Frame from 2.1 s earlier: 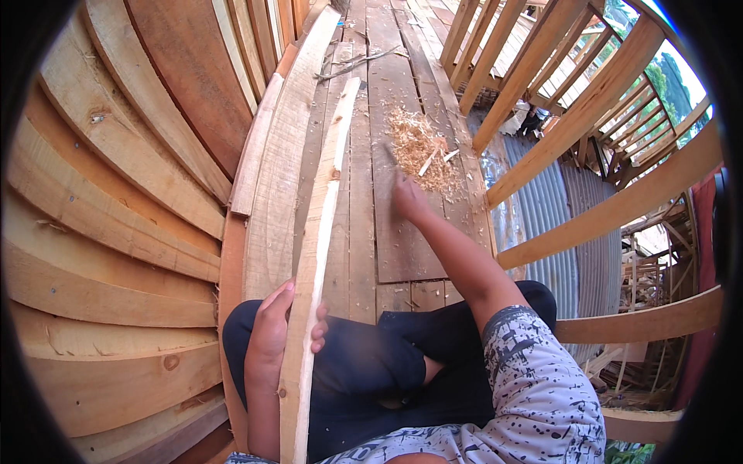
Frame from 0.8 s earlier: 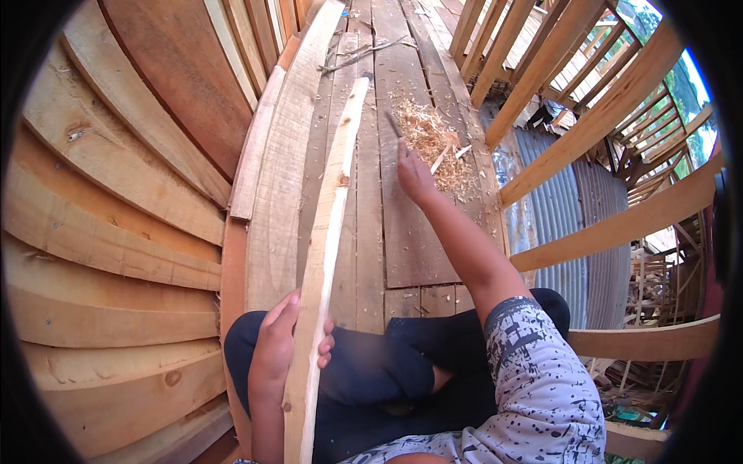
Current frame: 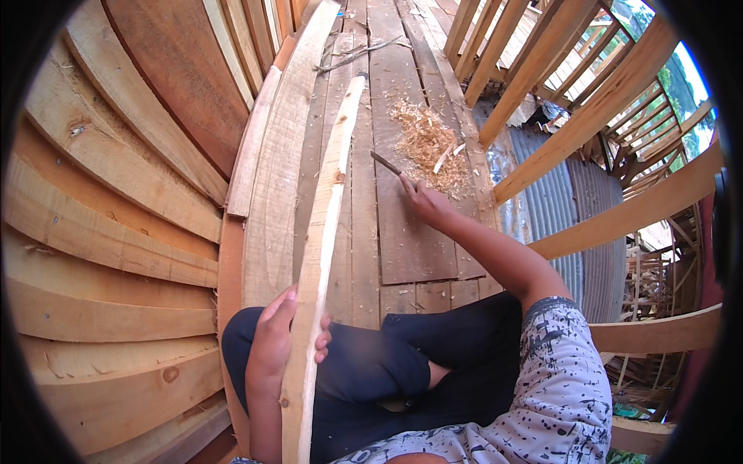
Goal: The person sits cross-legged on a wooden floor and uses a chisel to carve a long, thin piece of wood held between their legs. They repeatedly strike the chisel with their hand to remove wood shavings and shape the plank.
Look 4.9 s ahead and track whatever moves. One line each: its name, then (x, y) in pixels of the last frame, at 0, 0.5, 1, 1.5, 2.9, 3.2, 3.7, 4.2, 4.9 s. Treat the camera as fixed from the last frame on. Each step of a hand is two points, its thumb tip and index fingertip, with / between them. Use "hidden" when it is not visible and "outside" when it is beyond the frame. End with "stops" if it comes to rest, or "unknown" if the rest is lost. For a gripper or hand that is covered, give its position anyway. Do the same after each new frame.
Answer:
long thin pale wooden plank: (317, 258) (316, 263) (317, 265) (317, 268) (319, 271) (317, 271) stops
metal carving knife: (392, 168) (394, 184) (430, 184) (439, 180) (402, 182) (432, 163) (415, 169) (440, 174) (430, 224)
right hand: (419, 197)/(403, 175) (425, 215)/(415, 194) (460, 215)/(444, 196) (469, 213)/(454, 188) (434, 209)/(415, 187) (454, 196)/(441, 168) (449, 202)/(430, 173) (458, 207)/(444, 181) (471, 233)/(445, 224)

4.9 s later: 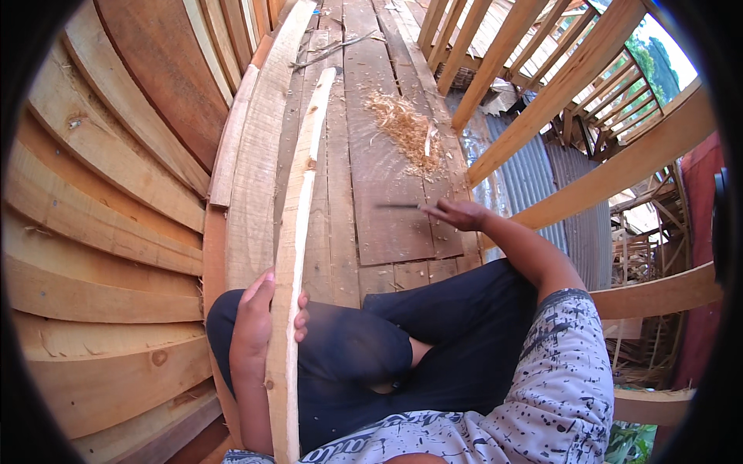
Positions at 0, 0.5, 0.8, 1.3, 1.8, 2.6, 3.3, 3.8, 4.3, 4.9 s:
metal carving knife: (407, 206) (415, 196) (441, 173) (419, 168) (400, 193) (381, 167) (408, 148) (360, 150) (387, 137) (431, 142)
right hand: (449, 213)/(422, 205) (456, 209)/(430, 198) (466, 196)/(442, 188) (452, 194)/(432, 172) (441, 204)/(415, 191) (417, 192)/(393, 172) (428, 180)/(415, 153) (388, 173)/(370, 150) (408, 170)/(395, 143) (431, 149)/(434, 153)

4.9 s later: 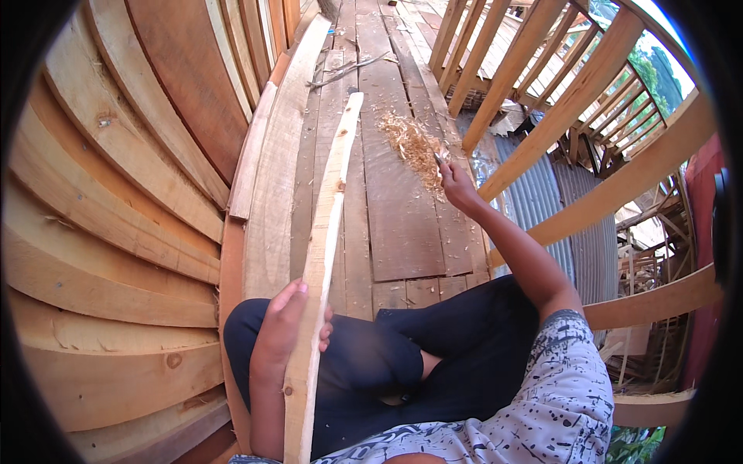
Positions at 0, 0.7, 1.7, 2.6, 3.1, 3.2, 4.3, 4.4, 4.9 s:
long thin pale wooden plank: (320, 262) (346, 270) (350, 267) (347, 272) (352, 269) (348, 272) (342, 276) (352, 271) (349, 275)
metal carving knife: (439, 161) (378, 216) (358, 226) (333, 267) (360, 218) (351, 240) (327, 271) (365, 215) (353, 241)
left hand: (305, 284)/(322, 290) (334, 280)/(344, 289) (333, 277)/(348, 288) (328, 281)/(345, 295) (334, 277)/(349, 291) (330, 280)/(346, 296) (325, 285)/(341, 294) (334, 280)/(347, 291) (330, 279)/(345, 293)
right hand: (439, 168)/(441, 173) (387, 217)/(390, 233) (380, 216)/(393, 230) (368, 241)/(380, 249) (387, 209)/(396, 221) (369, 232)/(384, 244) (355, 253)/(369, 258) (386, 213)/(394, 221) (372, 228)/(385, 242)

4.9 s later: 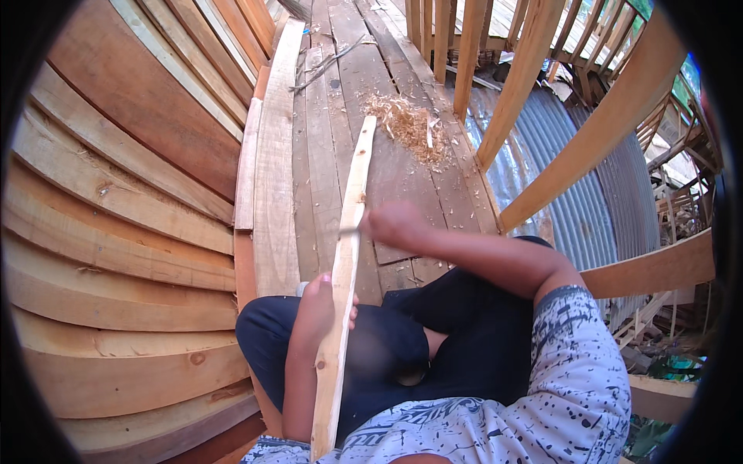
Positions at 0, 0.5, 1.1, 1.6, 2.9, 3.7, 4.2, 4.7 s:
long thin pale wooden plank: (345, 264) (345, 265) (346, 266) (345, 263) (345, 264) (343, 260) (332, 263) (329, 260)
metal carving knife: (349, 231) (355, 210) (353, 217) (333, 247) (358, 199) (352, 205) (324, 252) (340, 212)
right hand: (364, 214)/(382, 225) (369, 209)/(382, 215) (367, 207)/(385, 217) (360, 225)/(376, 230) (376, 199)/(391, 208) (372, 201)/(388, 208) (359, 223)/(375, 227) (362, 205)/(382, 215)

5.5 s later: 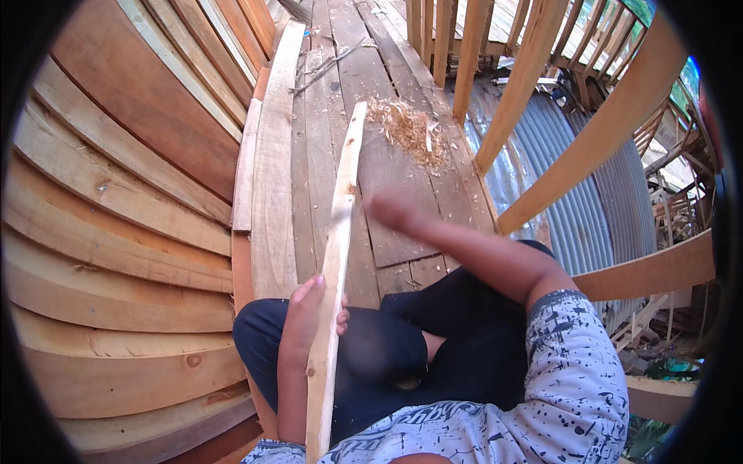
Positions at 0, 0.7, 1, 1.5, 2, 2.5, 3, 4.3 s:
long thin pale wooden plank: (336, 261) (334, 256) (329, 257) (325, 259) (321, 254) (332, 247) (327, 245) (336, 259)
metal carving knife: (345, 212) (350, 190) (337, 235) (311, 257) (326, 228) (329, 231) (327, 224) (324, 241)
right hand: (365, 200)/(381, 209) (367, 202)/(383, 207) (364, 228)/(378, 221) (342, 255)/(362, 248) (352, 229)/(371, 226) (349, 230)/(367, 230) (354, 224)/(370, 222) (344, 240)/(367, 236)

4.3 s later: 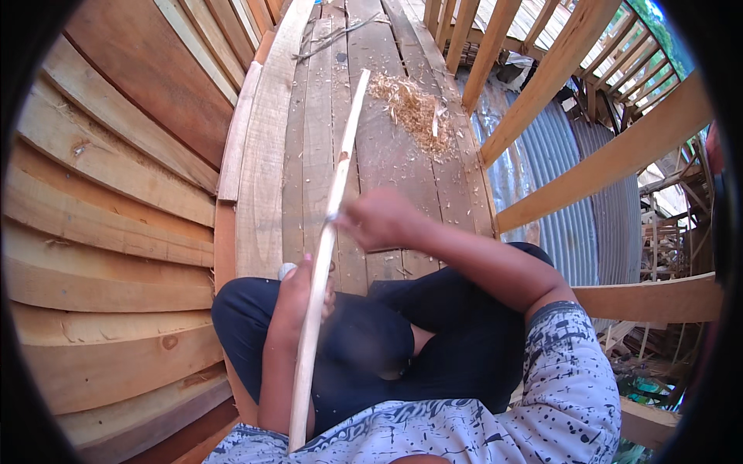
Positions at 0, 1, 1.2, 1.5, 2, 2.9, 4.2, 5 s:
metal carving knife: (313, 220) (334, 181) (332, 193) (335, 176) (334, 180) (300, 230) (322, 196) (326, 189)
right hand: (336, 221)/(361, 219) (361, 187)/(379, 189) (353, 196)/(371, 200) (363, 181)/(380, 182) (353, 183)/(373, 193) (335, 224)/(359, 222) (351, 197)/(366, 195) (348, 193)/(368, 196)

